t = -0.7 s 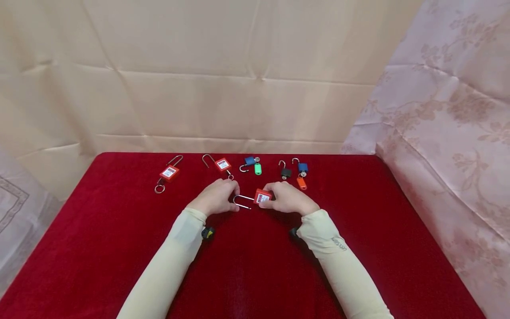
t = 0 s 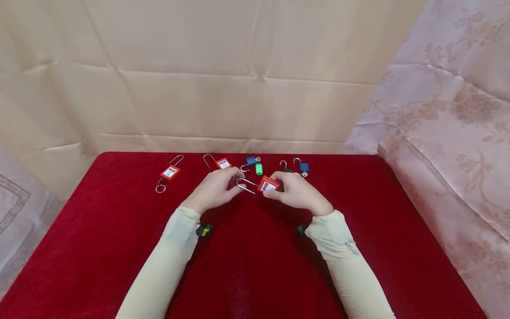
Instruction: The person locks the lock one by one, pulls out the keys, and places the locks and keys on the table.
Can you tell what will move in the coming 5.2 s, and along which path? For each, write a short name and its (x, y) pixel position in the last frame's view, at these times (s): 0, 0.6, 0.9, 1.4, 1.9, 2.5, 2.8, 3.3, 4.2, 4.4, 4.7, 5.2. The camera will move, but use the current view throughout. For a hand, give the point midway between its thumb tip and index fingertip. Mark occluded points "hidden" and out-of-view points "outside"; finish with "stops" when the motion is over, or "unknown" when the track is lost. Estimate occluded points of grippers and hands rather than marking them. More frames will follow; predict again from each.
red padlock with white label: (269, 186) (268, 185) (268, 186) (269, 181) (271, 178) (270, 180) (270, 180) (265, 186) (270, 172) (269, 171) (271, 168) (272, 168)
left hand: (244, 184) (242, 176) (241, 174) (241, 174) (243, 173) (245, 174) (248, 176) (252, 177) (260, 190) (264, 192) stops
right hand: (268, 190) (267, 191) (266, 191) (267, 186) (268, 182) (267, 181) (267, 182) (261, 187) (270, 168) (272, 166) stops

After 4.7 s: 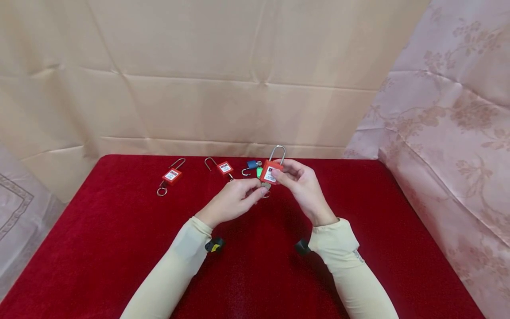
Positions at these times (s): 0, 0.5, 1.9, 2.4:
silver key with ring: (265, 187) (267, 188) (272, 190) (278, 190)
left hand: (265, 195) (269, 195) (274, 191) (279, 191)

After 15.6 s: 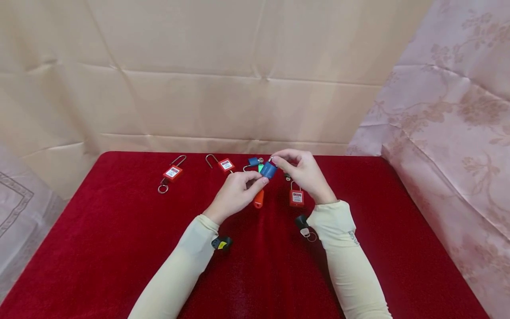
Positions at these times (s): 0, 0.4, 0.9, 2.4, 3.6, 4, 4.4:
small blue padlock: (269, 170) (262, 160) (267, 164) (275, 159) (276, 160) (275, 163) (275, 166)
key with orange tag: (259, 198) (255, 190) (261, 193) (270, 196) (279, 218) (281, 222) (282, 224)
left hand: (268, 184) (262, 174) (267, 178) (273, 184) (281, 207) (282, 218) (282, 219)

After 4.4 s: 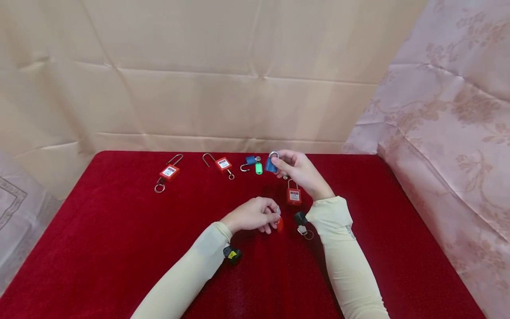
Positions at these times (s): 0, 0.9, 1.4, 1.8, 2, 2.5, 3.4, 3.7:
small blue padlock: (272, 165) (272, 175) (269, 185) (268, 191) (267, 189) (267, 189) hidden hidden
left hand: (279, 217) (268, 191) (266, 190) (267, 194) (266, 194) (266, 185) (280, 183) (279, 183)
right hand: (272, 161) (271, 169) (268, 180) (269, 186) (271, 185) (286, 165) (288, 165) (291, 164)

